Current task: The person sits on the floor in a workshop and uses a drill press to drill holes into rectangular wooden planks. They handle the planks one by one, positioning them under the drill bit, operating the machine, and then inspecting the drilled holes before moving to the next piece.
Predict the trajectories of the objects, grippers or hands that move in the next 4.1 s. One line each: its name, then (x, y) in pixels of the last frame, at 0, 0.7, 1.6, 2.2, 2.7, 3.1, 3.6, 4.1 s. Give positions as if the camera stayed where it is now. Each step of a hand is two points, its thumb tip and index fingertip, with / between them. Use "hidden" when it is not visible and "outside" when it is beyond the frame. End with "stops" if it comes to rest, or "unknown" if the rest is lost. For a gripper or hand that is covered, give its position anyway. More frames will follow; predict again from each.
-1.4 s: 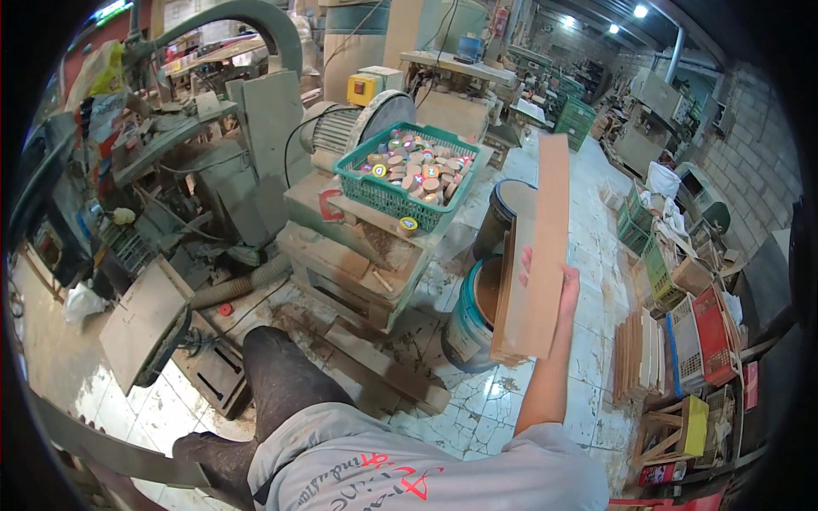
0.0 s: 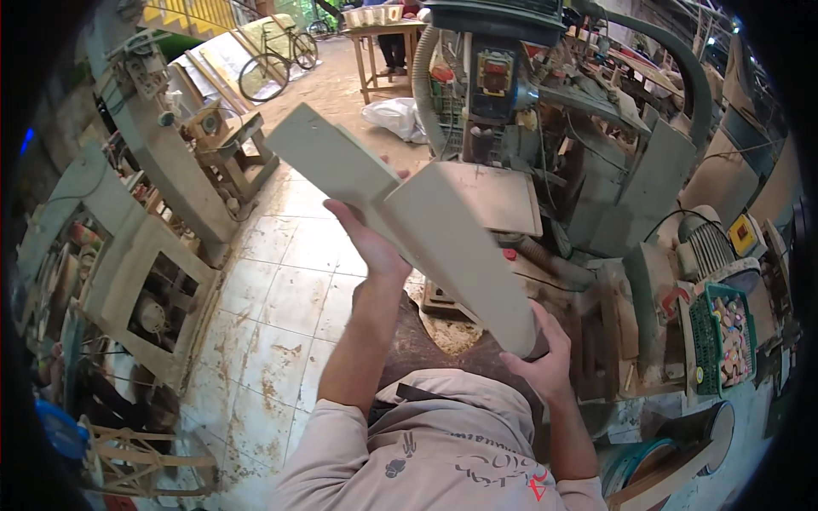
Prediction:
flat wooden plank: (460, 259) (558, 262) (546, 179) (571, 168) (492, 203) (465, 235) (459, 237) (459, 243)
wooden jig board with raised edge: (364, 189) (384, 220) (535, 252) (448, 224) (441, 232) (428, 226) (431, 246) (434, 245)
left hand: (319, 204)/(362, 158) (282, 236)/(320, 176) (462, 270)/(473, 268) (421, 206)/(472, 211) (384, 204)/(462, 192) (389, 195)/(457, 186) (383, 197)/(461, 182) (394, 201)/(462, 187)
right hand: (507, 358)/(531, 303) (557, 346)/(536, 306) (556, 286)/(562, 228) (568, 268)/(546, 210) (509, 301)/(521, 233) (479, 319)/(498, 274) (475, 324)/(491, 280) (469, 325)/(484, 280)

